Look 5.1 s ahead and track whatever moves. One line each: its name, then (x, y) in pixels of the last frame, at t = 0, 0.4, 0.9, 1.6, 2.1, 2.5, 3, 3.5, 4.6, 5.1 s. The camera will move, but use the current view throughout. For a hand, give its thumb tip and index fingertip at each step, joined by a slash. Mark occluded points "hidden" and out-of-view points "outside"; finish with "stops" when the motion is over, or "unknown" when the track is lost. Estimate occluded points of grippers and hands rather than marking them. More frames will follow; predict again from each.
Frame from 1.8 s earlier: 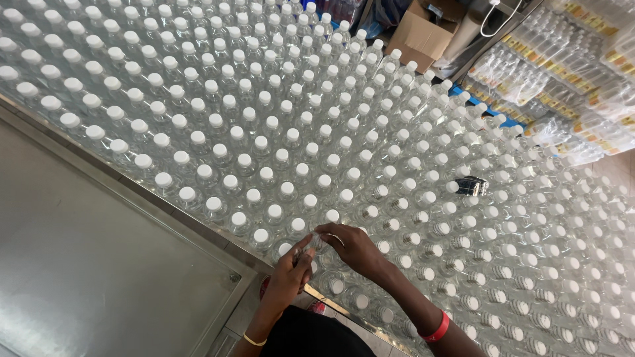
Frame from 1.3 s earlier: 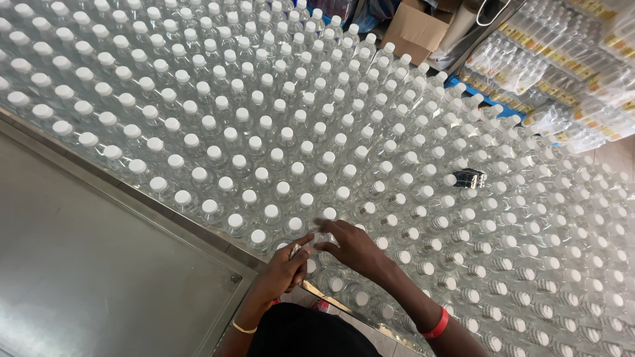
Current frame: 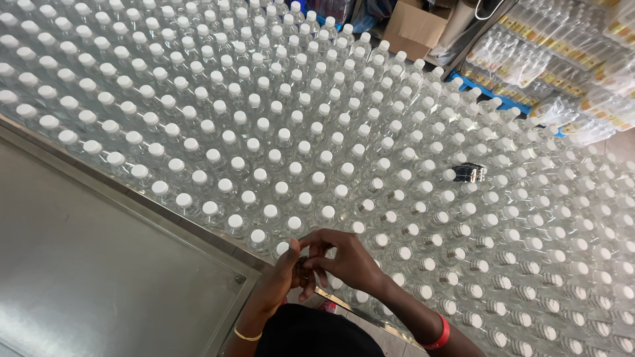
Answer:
clear printed cap seal: (306, 254) (310, 259) (328, 208) (329, 210) stops
clear printed cap seal: hidden hidden hidden hidden hidden hidden hidden (318, 222) (345, 188) (343, 190)
left hand: (293, 240)/(329, 239) (303, 247)/(333, 248) (299, 229)/(314, 220) (314, 214)/(323, 206) (315, 213)/(324, 209) (319, 214)/(327, 208) (307, 203)/(321, 202) (312, 214)/(333, 220) (335, 190)/(339, 184) (333, 190)/(339, 185)
right hand: (307, 262)/(299, 248) (316, 259)/(310, 249) (332, 206)/(330, 202) (337, 214)/(332, 206) (332, 218)/(335, 205) (328, 221)/(328, 203) (328, 219)/(325, 201) (319, 227)/(316, 213) (347, 192)/(344, 178) (341, 199)/(345, 188)

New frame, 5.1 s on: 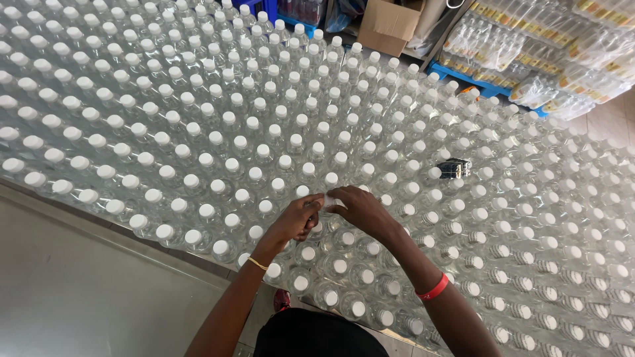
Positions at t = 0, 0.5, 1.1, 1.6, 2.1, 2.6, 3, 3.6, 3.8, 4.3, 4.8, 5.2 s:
clear printed cap seal: hidden hidden (313, 220) (325, 196) (327, 166) (334, 165) (334, 168) (332, 176) stops
left hand: (319, 203)/(325, 197) (318, 202)/(326, 196) (298, 198)/(331, 199) (305, 198)/(317, 187) (327, 176)/(327, 159) (324, 171)/(332, 157) (324, 171)/(328, 158) (328, 183)/(333, 164) (325, 181)/(330, 165) (329, 181)/(332, 172) (333, 186)/(339, 163) (328, 191)/(337, 166)
right hand: (328, 211)/(331, 198) (327, 212)/(331, 200) (309, 232)/(305, 213) (329, 193)/(330, 184) (334, 171)/(334, 159) (341, 169)/(336, 158) (340, 169)/(335, 160) (339, 179)/(340, 172) (336, 181)/(337, 178) (338, 185)/(339, 178) (427, 180)/(423, 165) (467, 179)/(454, 161)

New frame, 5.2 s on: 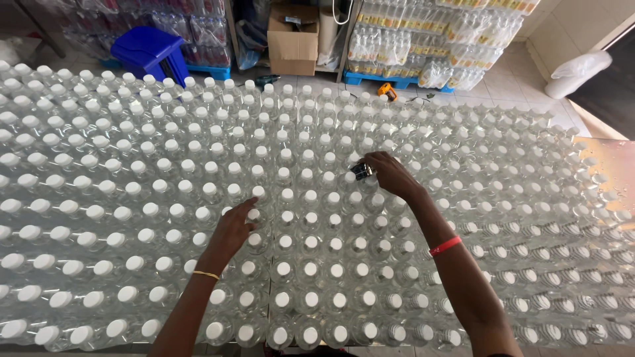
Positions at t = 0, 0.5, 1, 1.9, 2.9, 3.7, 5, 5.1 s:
rubber-banded bundle of black cap seals: (362, 170) (373, 174) (361, 288) (322, 311) (319, 329) (323, 321) (326, 329) (327, 329)
left hand: (255, 226)/(257, 199) (274, 246)/(270, 229) (358, 301)/(345, 272) (309, 324)/(307, 328) (314, 328)/(313, 291) (318, 316)/(317, 287) (332, 343)/(326, 294) (328, 337)/(328, 296)
right hand: (378, 173)/(362, 161) (381, 187)/(378, 165) (371, 304)/(367, 273) (320, 328)/(323, 296) (334, 340)/(329, 322) (337, 332)/(338, 320) (344, 330)/(342, 320) (344, 330)/(340, 321)

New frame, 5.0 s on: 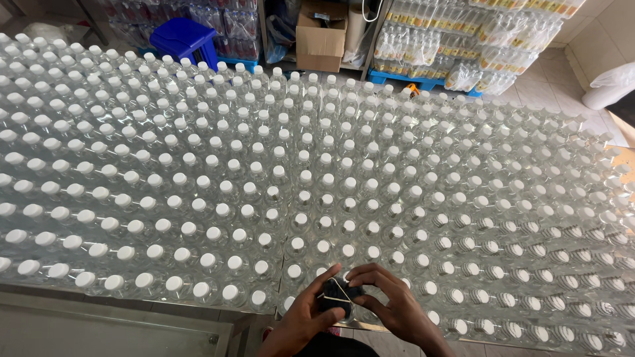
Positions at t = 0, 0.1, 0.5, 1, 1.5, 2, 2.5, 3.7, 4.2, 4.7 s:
left hand: (341, 308)/(339, 267) (338, 302)/(340, 269) (336, 288)/(340, 265) (339, 300)/(336, 262) (341, 306)/(341, 265) (338, 303)/(343, 266) (339, 299)/(332, 259) (338, 314)/(329, 261) (340, 314)/(328, 260) (331, 307)/(329, 261)
right hand: (354, 297)/(352, 288) (353, 297)/(350, 289) (350, 294)/(344, 279) (339, 320)/(345, 268) (348, 316)/(347, 272) (346, 315)/(346, 271) (342, 305)/(346, 263) (345, 318)/(363, 275) (345, 316)/(361, 272) (355, 311)/(359, 271)

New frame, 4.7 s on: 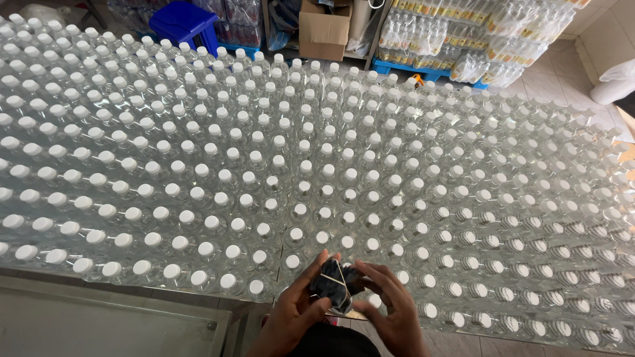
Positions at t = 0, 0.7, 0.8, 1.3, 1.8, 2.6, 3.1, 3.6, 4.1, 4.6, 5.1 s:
rubber-banded bundle of black cap seals: (331, 284) (330, 289) (329, 288) (330, 282) (331, 285) (338, 291) (339, 306) (344, 319) (343, 307) (333, 297) (337, 264)
loose stack of black cap seals: hidden hidden hidden hidden hidden hidden hidden (366, 312) (364, 296) (353, 269) (402, 270)
left hand: (329, 299)/(327, 253) (330, 281)/(338, 257) (328, 281)/(337, 257) (325, 275)/(333, 255) (330, 281)/(335, 259) (336, 284)/(348, 263) (334, 301)/(351, 286) (352, 349)/(350, 309) (349, 337)/(346, 300) (338, 283)/(337, 275) (339, 247)/(339, 247)
right hand: (353, 303)/(357, 263) (345, 296)/(345, 290) (347, 295)/(345, 290) (348, 288)/(347, 285) (352, 292)/(348, 288) (359, 298)/(357, 295) (363, 306)/(365, 306) (367, 315)/(373, 310) (367, 302)/(371, 295) (362, 271)/(366, 261) (419, 273)/(421, 261)

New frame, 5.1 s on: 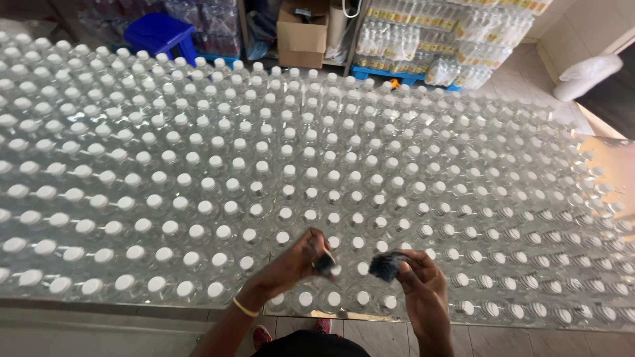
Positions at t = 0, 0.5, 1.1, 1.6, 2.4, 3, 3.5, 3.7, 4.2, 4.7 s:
rubber-banded bundle of black cap seals: (323, 263) (340, 157) (365, 145) (369, 150) stops
loose stack of black cap seals: (386, 265) (423, 296) (440, 285) (430, 262) (314, 294) (274, 302) (262, 291) (255, 309) (269, 325) (261, 341)
left hand: (324, 246)/(324, 246) (346, 147)/(333, 134) (362, 139)/(367, 133) (373, 147)/(372, 142) (312, 270)/(335, 267) (257, 292)/(281, 265) (249, 303)/(257, 263) (207, 320)/(248, 264) (262, 304)/(293, 322) (255, 312)/(284, 302)
right hand: (402, 267)/(404, 255) (444, 294)/(443, 286) (458, 286)/(455, 277) (447, 263)/(444, 254) (324, 283)/(317, 267) (283, 292)/(288, 273) (261, 300)/(253, 283) (262, 311)/(261, 298) (273, 327)/(270, 319) (261, 323)/(253, 314)

